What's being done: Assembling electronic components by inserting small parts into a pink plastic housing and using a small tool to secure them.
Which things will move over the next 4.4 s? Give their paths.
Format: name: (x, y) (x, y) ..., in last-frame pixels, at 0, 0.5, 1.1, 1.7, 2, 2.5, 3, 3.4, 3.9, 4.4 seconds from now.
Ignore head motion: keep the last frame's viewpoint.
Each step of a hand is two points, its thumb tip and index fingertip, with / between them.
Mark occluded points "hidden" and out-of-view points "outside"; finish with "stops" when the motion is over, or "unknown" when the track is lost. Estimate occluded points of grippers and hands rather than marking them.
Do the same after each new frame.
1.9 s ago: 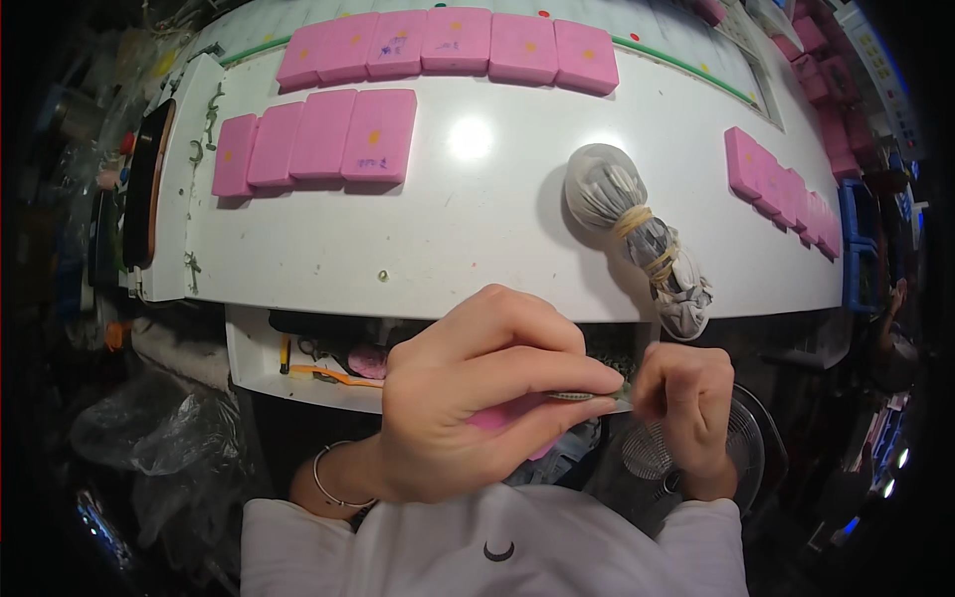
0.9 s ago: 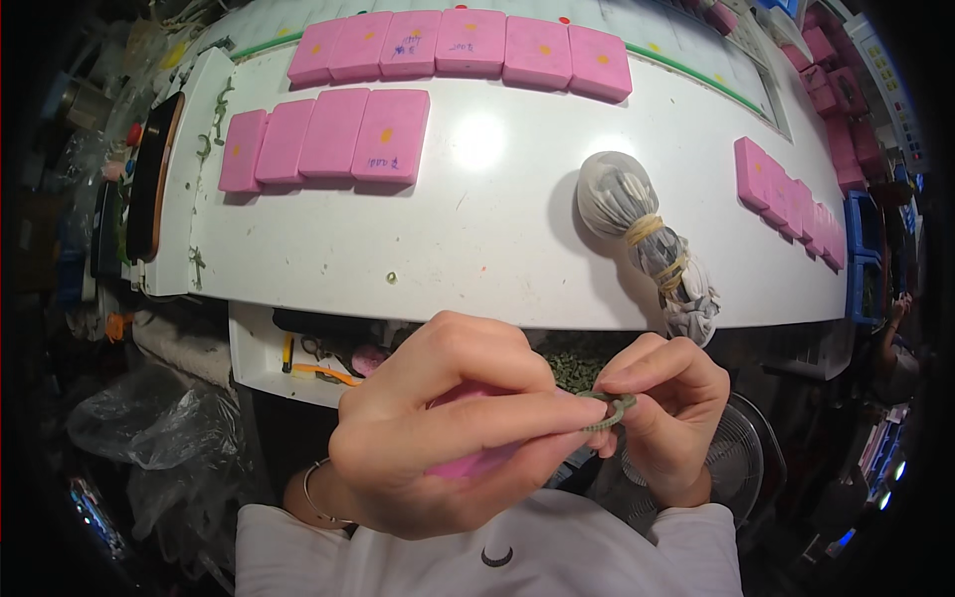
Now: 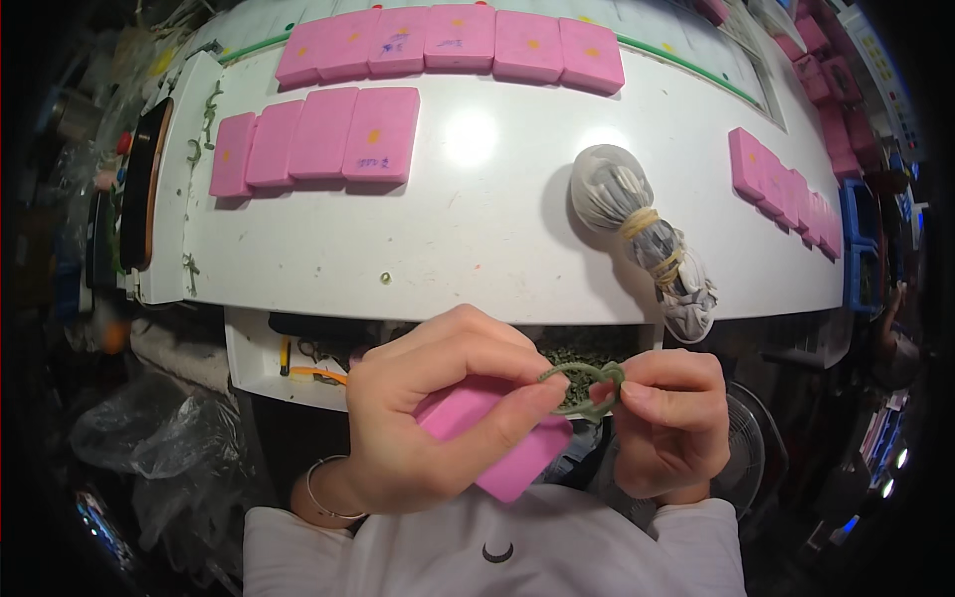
pink rubber mold with yellow cavity: (497, 436) (469, 444) (455, 452) (476, 436) (470, 418) (504, 436) (497, 469) (467, 478) stops
green wax ring piece: (582, 388) (590, 399) (589, 410) (594, 401) (586, 389) (596, 388) (595, 427) (607, 435) (596, 441) (601, 442)
left hand: (546, 394)/(543, 375) (531, 405)/(548, 386) (538, 429)/(541, 417) (551, 432)/(531, 418) (536, 410)/(508, 397) (549, 402)/(557, 376) (552, 437)/(549, 429) (516, 458)/(537, 437) (520, 454)/(547, 454) (523, 458)/(553, 451)
right hand: (597, 397)/(631, 387) (602, 396)/(613, 372) (604, 397)/(622, 383) (604, 395)/(604, 372) (599, 393)/(599, 371) (610, 389)/(603, 367) (603, 407)/(599, 387) (624, 434)/(645, 447) (612, 448)/(627, 452) (610, 451)/(637, 453)

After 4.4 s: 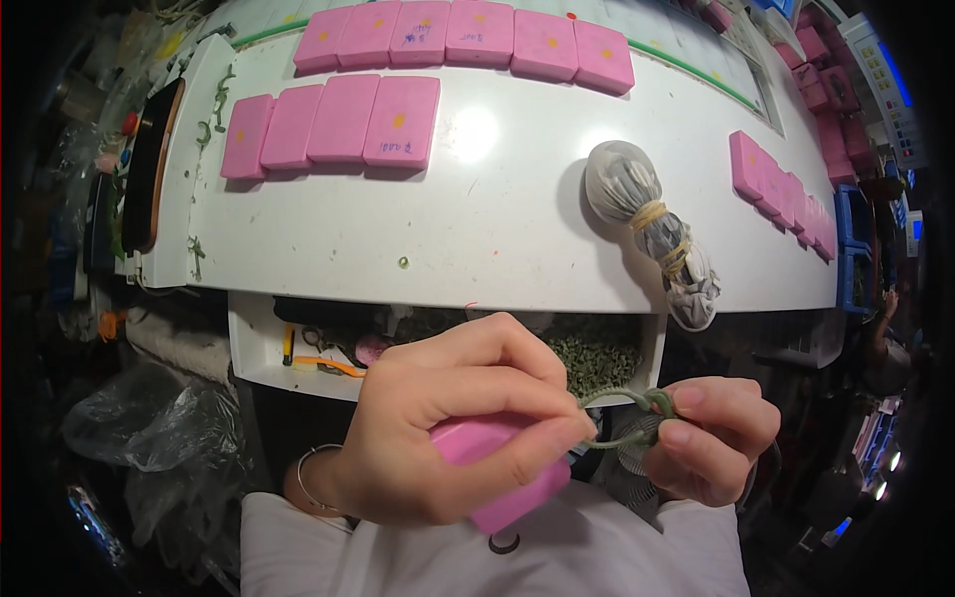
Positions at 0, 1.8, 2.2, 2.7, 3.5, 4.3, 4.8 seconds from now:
pink rubber mold with yellow cavity: (497, 460) (498, 448) (264, 383) (349, 418) (458, 483) (463, 491) (326, 430)
green wax ring piece: (622, 418) (576, 371) (250, 294) (366, 328) (515, 414) (520, 422) (345, 366)
thin metal needle tool: hidden hidden hidden hidden (517, 433) (517, 428) (440, 352)
left hand: (550, 434)/(578, 427) (542, 409)/(546, 381) (225, 321)/(236, 295) (374, 376)/(370, 344) (513, 458)/(516, 414) (500, 451)/(527, 399) (335, 375)/(332, 319)
right hand: (627, 430)/(656, 427) (599, 400)/(598, 384) (419, 372)/(404, 347) (428, 374)/(422, 363) (520, 450)/(547, 431) (516, 437)/(544, 429) (467, 365)/(480, 362)

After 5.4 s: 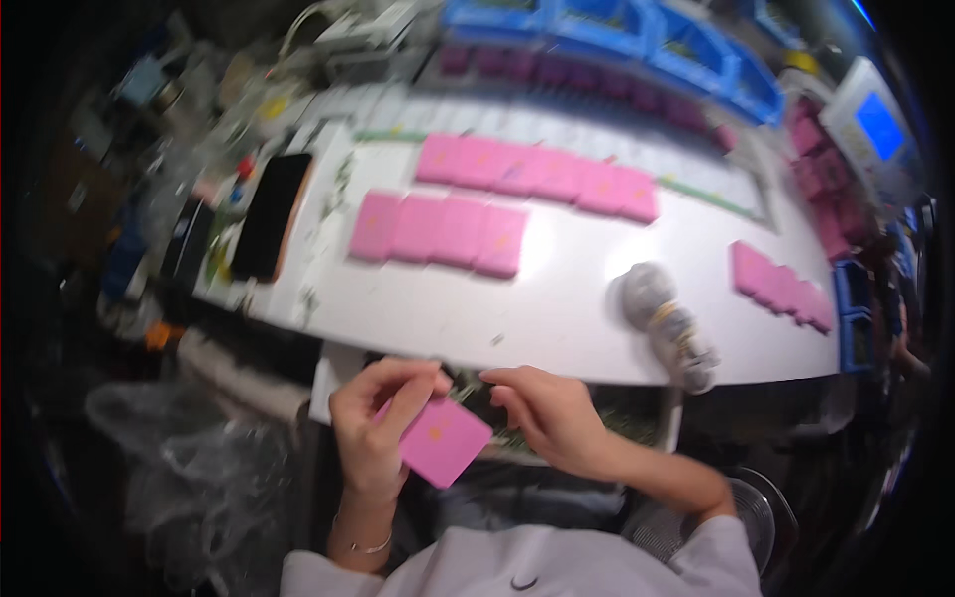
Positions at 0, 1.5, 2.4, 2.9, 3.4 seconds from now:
pink rubber mold with yellow cavity: (437, 434) (575, 342) (591, 285) (631, 289) (678, 309)
tied cloth powder pouch: (667, 319) (592, 297) (600, 325) (666, 297) (666, 297)
left hand: (421, 380)/(429, 367) (530, 246)/(582, 268) (555, 240)/(587, 272) (585, 249)/(622, 255) (663, 303)/(658, 284)
right hand: (488, 405)/(488, 384) (625, 344)/(595, 302) (656, 361)/(615, 308) (662, 322)/(667, 261) (701, 313)/(702, 290)

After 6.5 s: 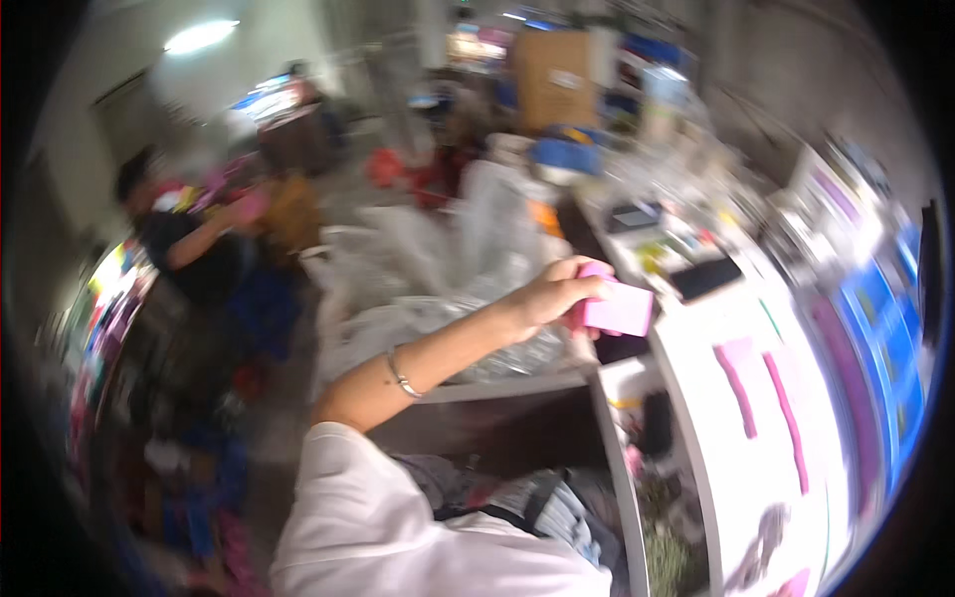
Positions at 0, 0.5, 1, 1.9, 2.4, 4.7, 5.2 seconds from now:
pink rubber mold with yellow cavity: (615, 306) (682, 352) (639, 438) (639, 438) hidden (625, 457) (628, 453)
left hand: (608, 284)/(616, 291) (670, 336)/(656, 291) (241, 239)/(221, 239) (469, 223)/(479, 206) (761, 534)/(766, 527) (622, 444)/(646, 414) (616, 463)/(628, 412)

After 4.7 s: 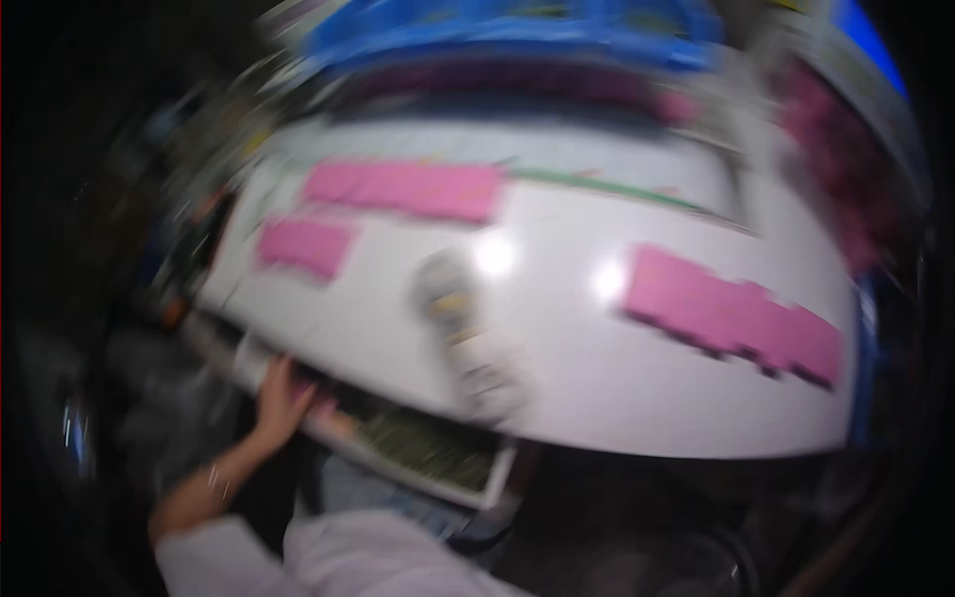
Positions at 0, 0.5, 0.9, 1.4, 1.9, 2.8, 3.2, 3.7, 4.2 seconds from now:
pink rubber mold with yellow cavity: (309, 400) (317, 391) (307, 371) (287, 369) (236, 353) (229, 331) (318, 278) (299, 301) (299, 301)
pink rubber mold with blue cavity: (296, 353) (296, 353) (296, 353) (300, 381) (248, 359) (240, 325) (334, 304) (355, 329) (307, 323)
left hand: (310, 390)/(292, 356) (327, 403)/(297, 363) (318, 386)/(298, 348) (300, 377)/(292, 364) (250, 360)/(242, 347) (244, 333)/(242, 319) (331, 273)/(343, 285) (283, 266)/(297, 260) (307, 279)/(377, 338)

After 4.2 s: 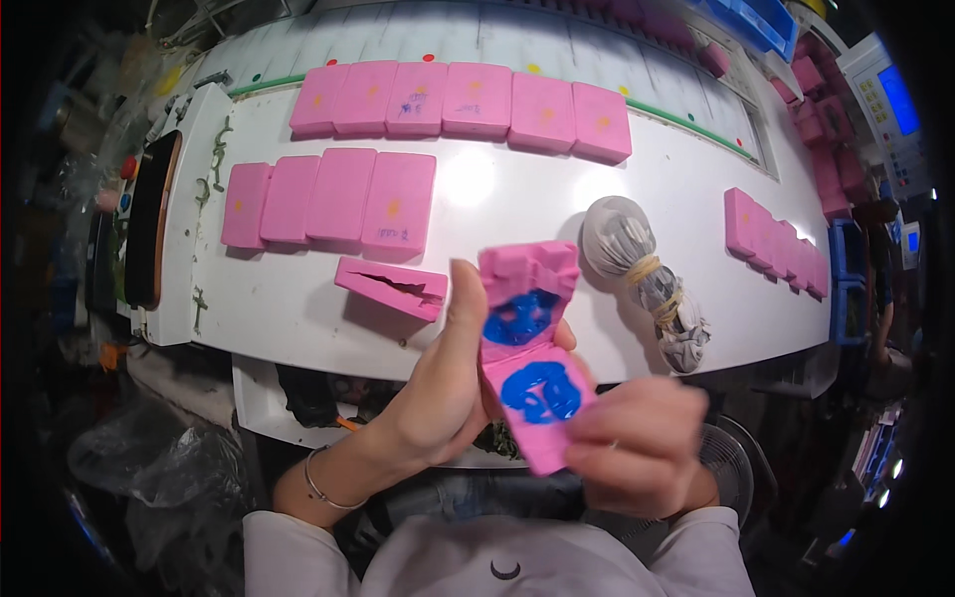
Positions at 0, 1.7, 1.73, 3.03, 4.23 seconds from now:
pink rubber mold with yellow cavity: (391, 288) (400, 304) (401, 307) (434, 394) (525, 348)
pink rubber mold with blue cavity: (533, 355) (465, 204) stops
left hand: (453, 266)/(578, 329) (425, 325)/(386, 284) (428, 331)/(388, 297) (322, 298)/(463, 310) (506, 281)/(571, 326)
right hand: (564, 462)/(560, 450) (509, 189)/(514, 152) (499, 189)/(505, 153) (461, 498)/(444, 467) (621, 315)/(626, 263)

